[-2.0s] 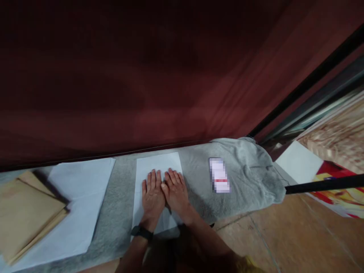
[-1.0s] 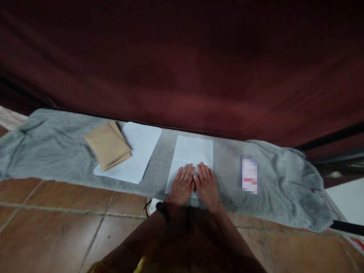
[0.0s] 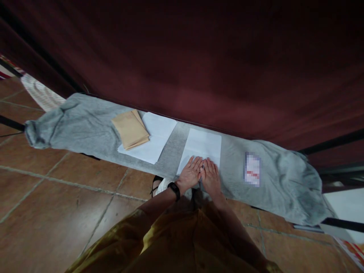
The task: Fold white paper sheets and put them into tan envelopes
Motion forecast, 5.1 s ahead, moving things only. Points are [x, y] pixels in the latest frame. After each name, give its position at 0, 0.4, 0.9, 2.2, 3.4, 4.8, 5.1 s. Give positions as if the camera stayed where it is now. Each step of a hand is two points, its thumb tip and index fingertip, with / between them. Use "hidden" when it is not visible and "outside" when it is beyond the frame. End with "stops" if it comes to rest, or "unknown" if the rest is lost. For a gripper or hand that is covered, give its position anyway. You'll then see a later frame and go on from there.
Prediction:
left hand: [201, 173]/[204, 162] [195, 170]/[194, 158] [202, 155]/[205, 145] [188, 161]/[189, 150] [193, 169]/[193, 158] [199, 173]/[198, 160] [198, 173]/[198, 160]
right hand: [203, 171]/[204, 162] [209, 172]/[213, 162] [206, 156]/[206, 148] [212, 165]/[215, 156] [210, 174]/[214, 164] [206, 173]/[212, 164] [205, 173]/[212, 164]

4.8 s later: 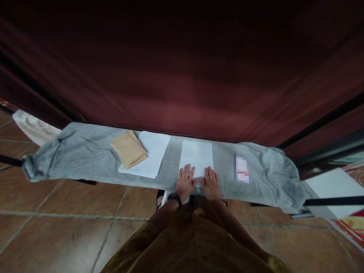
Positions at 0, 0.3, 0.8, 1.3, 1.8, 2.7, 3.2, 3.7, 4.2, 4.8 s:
left hand: [196, 180]/[194, 168] [196, 180]/[194, 168] [195, 181]/[198, 171] [189, 175]/[187, 165] [186, 171]/[184, 162] [190, 151]/[188, 145] [195, 164]/[196, 155] [188, 180]/[184, 169] [193, 182]/[195, 172] unknown
right hand: [203, 179]/[206, 169] [202, 179]/[207, 170] [197, 177]/[197, 168] [205, 176]/[208, 167] [206, 174]/[210, 166] [203, 151]/[205, 145] [196, 172]/[196, 163] [205, 178]/[209, 168] [203, 180]/[203, 170] [217, 186]/[211, 175]

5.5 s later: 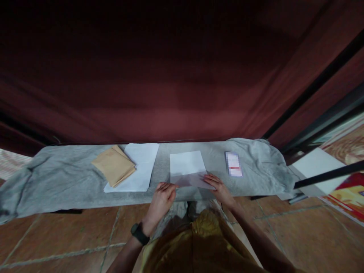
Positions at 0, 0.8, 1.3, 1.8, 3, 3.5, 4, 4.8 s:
left hand: [174, 191]/[179, 190] [173, 176]/[168, 167] [184, 175]/[184, 165] [179, 171]/[174, 163] [182, 169]/[181, 161] [179, 170]/[174, 162] [188, 183]/[189, 172] [180, 186]/[175, 176]
right hand: [210, 188]/[203, 181] [204, 170]/[205, 162] [189, 170]/[187, 164] [194, 170]/[195, 161] [185, 165]/[186, 159] [197, 168]/[200, 160] [192, 176]/[191, 166] [199, 183]/[203, 172]

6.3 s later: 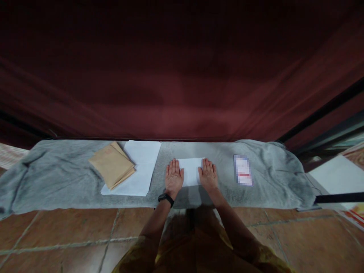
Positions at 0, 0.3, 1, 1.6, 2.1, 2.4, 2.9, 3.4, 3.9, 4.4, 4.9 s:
left hand: [181, 170]/[177, 160] [186, 177]/[183, 166] [184, 188]/[180, 176] [199, 193]/[197, 180] [186, 191]/[184, 179] [185, 191]/[187, 179] [190, 187]/[188, 175] [194, 171]/[190, 161] [182, 172]/[178, 162] [184, 172]/[178, 163] [189, 175]/[182, 163]
right hand: [200, 169]/[204, 160] [205, 172]/[208, 163] [202, 184]/[204, 173] [205, 186]/[207, 174] [202, 184]/[205, 173] [190, 186]/[190, 175] [199, 185]/[200, 174] [198, 185]/[201, 173] [198, 182]/[200, 171] [191, 170]/[193, 160] [200, 171]/[204, 161]

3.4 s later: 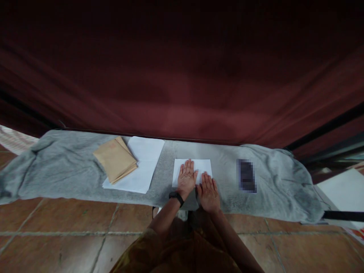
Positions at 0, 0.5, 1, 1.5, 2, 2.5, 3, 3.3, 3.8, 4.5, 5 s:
left hand: [195, 172]/[193, 162] [184, 173]/[180, 162] [185, 173]/[180, 163] [190, 176]/[184, 164] [194, 184]/[196, 174] [191, 184]/[191, 172] [181, 183]/[177, 171] [181, 183]/[178, 171] [180, 184]/[177, 172] [193, 190]/[190, 177] [188, 187]/[187, 176]
right hand: [199, 187]/[202, 175] [199, 185]/[202, 173] [193, 171]/[196, 161] [202, 173]/[207, 164] [203, 174]/[208, 165] [196, 181]/[198, 171] [209, 180]/[211, 170] [210, 178]/[212, 172] [208, 183]/[209, 185] [209, 186]/[210, 188] [209, 186]/[208, 186]

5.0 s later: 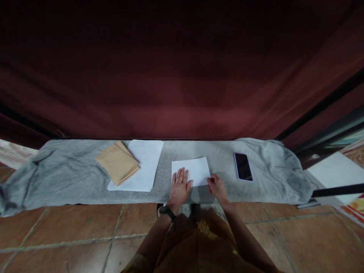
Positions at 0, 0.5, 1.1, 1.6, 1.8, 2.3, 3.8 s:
left hand: [190, 182]/[188, 171] [185, 174]/[185, 165] [184, 173]/[179, 163] [194, 181]/[192, 170] [191, 180]/[191, 170] [185, 172]/[182, 162] [187, 182]/[184, 171]
right hand: [209, 179]/[208, 179] [186, 170]/[186, 163] [197, 170]/[201, 161] [198, 170]/[201, 161] [193, 171]/[195, 162] [191, 171]/[193, 162] [200, 179]/[202, 169]

